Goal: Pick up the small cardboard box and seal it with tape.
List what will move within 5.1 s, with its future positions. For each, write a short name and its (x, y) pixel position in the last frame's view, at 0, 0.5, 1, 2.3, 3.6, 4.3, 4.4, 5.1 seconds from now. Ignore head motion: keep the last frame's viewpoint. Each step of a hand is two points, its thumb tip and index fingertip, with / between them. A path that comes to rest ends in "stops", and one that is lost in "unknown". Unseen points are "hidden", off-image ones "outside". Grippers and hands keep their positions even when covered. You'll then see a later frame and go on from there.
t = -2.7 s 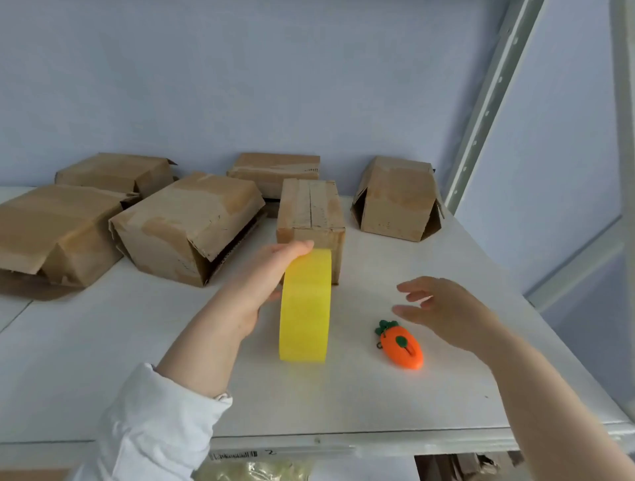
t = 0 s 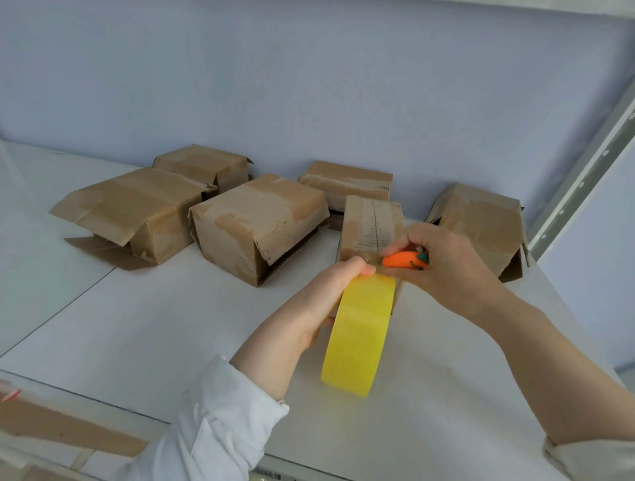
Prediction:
yellow tape roll: (358, 334) (355, 340) (343, 354) (243, 303) (158, 297) (170, 305) stops
orange carrot-shaped cutter: (405, 260) (420, 221) (410, 230) (267, 224) (225, 280) (239, 285) stops
small cardboard box with corrugated patches: (371, 238) (371, 238) (371, 238) (371, 238) (371, 238) (378, 281) (379, 306) (399, 328)
left hand: (351, 275)/(357, 283) (383, 280)/(384, 282) (351, 310)/(368, 290) (261, 234)/(272, 252) (222, 289)/(193, 281) (351, 215)/(340, 192) (353, 227)/(358, 215) (343, 252)/(355, 248)
right hand: (384, 272)/(384, 257) (394, 220)/(404, 203) (384, 218)/(394, 210) (261, 239)/(272, 211) (311, 256)/(311, 243) (415, 275)/(409, 244) (454, 274)/(426, 259) (492, 297)/(448, 277)

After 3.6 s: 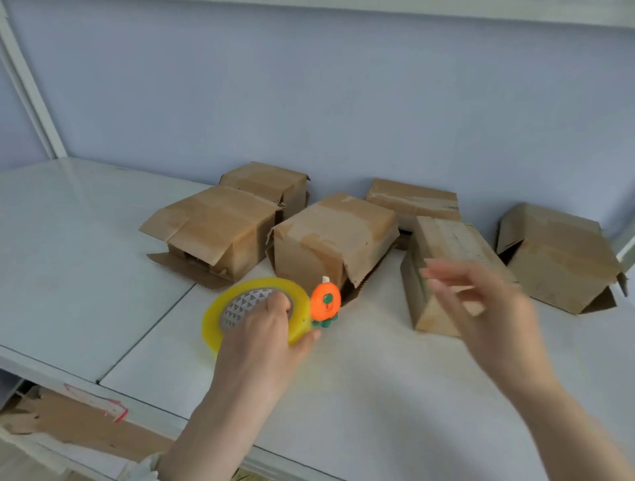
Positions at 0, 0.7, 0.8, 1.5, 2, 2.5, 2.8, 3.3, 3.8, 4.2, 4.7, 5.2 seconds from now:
small cardboard box with corrugated patches: (451, 270) (483, 308) (482, 335) (511, 361) (509, 374) (509, 374) (512, 360) (523, 364) (504, 359) (503, 372) (503, 372) (518, 345)
left hand: (320, 312)/(291, 303) (475, 242)/(446, 216) (471, 254)/(459, 239) (461, 280)/(452, 272) (514, 285)/(495, 249) (498, 296)/(486, 270) (446, 278)/(465, 283) (484, 353)/(434, 294) (470, 289)/(430, 331) (521, 278)/(493, 236) (506, 292)/(486, 265) (480, 317)/(444, 272)
right hand: (422, 282)/(423, 269) (542, 306)/(529, 273) (587, 308)/(541, 288) outside/(572, 309) (536, 297)/(534, 257) (516, 307)/(511, 269) outside/(587, 298) outside/(590, 333) (579, 319)/(555, 363) (533, 289)/(543, 257) (519, 299)/(523, 267) (590, 339)/(559, 307)

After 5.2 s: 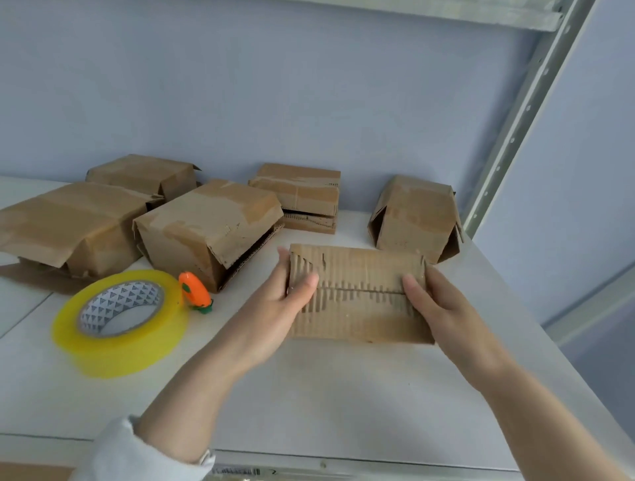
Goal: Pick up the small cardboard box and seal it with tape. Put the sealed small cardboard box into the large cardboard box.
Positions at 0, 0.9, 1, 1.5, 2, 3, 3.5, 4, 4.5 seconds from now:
small cardboard box with corrugated patches: (359, 295) (373, 315) (377, 328) outside hidden outside outside outside outside
left hand: (316, 275)/(299, 241) (316, 273)/(323, 254) (321, 280)/(334, 258) outside unknown
right hand: (398, 278)/(390, 257) (432, 362)/(427, 326) (458, 398)/(442, 352) unknown

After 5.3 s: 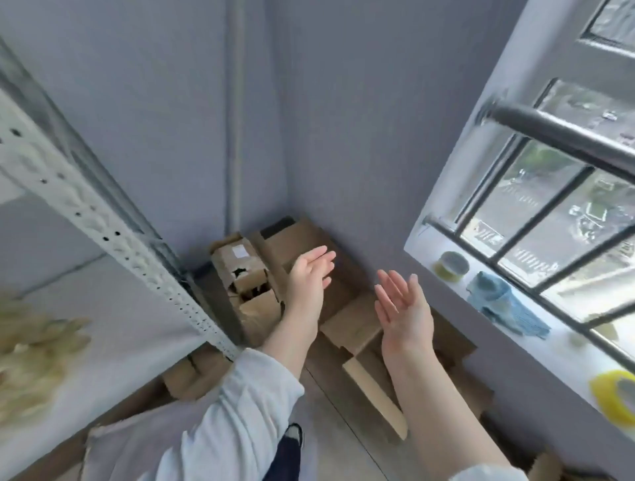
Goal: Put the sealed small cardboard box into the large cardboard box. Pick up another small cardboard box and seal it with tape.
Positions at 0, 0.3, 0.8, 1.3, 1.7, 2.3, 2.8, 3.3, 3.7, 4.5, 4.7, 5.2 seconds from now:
left hand: (322, 259)/(327, 248) (126, 235)/(130, 218) outside outside outside outside outside outside outside outside outside outside
right hand: (408, 273)/(386, 271) (249, 230)/(227, 232) outside outside outside outside outside outside outside outside outside unknown

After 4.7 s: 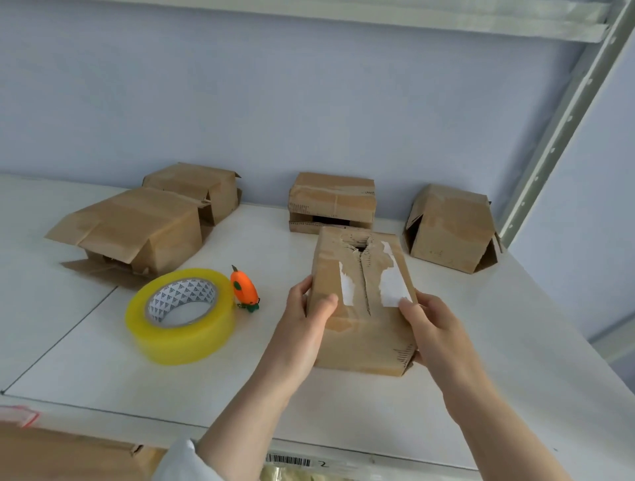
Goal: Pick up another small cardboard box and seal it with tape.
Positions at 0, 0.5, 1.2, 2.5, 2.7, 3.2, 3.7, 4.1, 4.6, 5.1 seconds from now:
yellow tape roll: (182, 314) (177, 305) (136, 303) (196, 242) (265, 235) (366, 268) (368, 256) (364, 238) (312, 190) (321, 189)
orange carrot-shaped cutter: (244, 289) (244, 289) (227, 243) (306, 158) (460, 208) (453, 339) stops
small cardboard box with torn white label: (363, 300) (333, 289) stops
left hand: (335, 287)/(326, 269) (244, 301)/(220, 286) (172, 258)/(203, 246) (256, 162)/(237, 175) (303, 137)/(287, 150) (375, 170)/(365, 185) (392, 178)/(369, 146) (396, 165)/(391, 170) (371, 189)/(367, 192) (364, 225)/(360, 229)
right hand: (399, 294)/(397, 284) (258, 249)/(270, 213) (200, 229)/(201, 218) (320, 135)/(326, 137) (468, 193)/(477, 192) (452, 290)/(465, 289) (311, 291)/(331, 259) (314, 296)/(327, 267) (336, 230)/(339, 225) (360, 183)/(343, 212)

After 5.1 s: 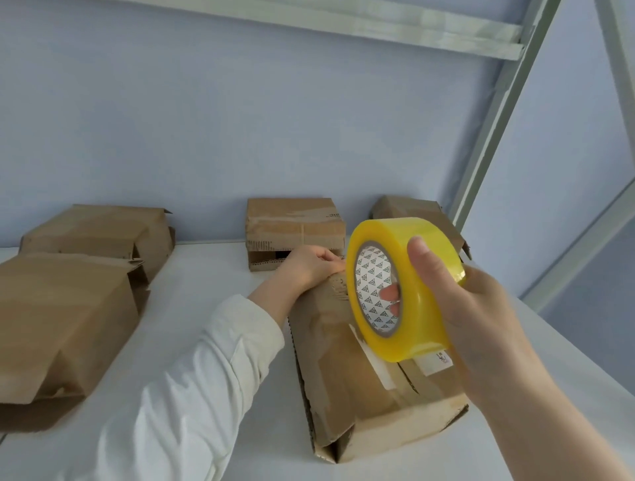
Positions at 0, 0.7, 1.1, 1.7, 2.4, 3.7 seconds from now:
yellow tape roll: (404, 289) (402, 285) (547, 480) outside outside (458, 477)
left hand: (349, 260)/(343, 264) (338, 269)/(330, 287) (366, 264)/(350, 284) (399, 279)/(390, 257) (434, 295)/(419, 263) (441, 306)/(427, 270)
right hand: (418, 255)/(388, 286) (385, 293)/(367, 295) (607, 407)/(463, 386) (545, 429)/outside (515, 395)/outside (444, 418)/(425, 452)

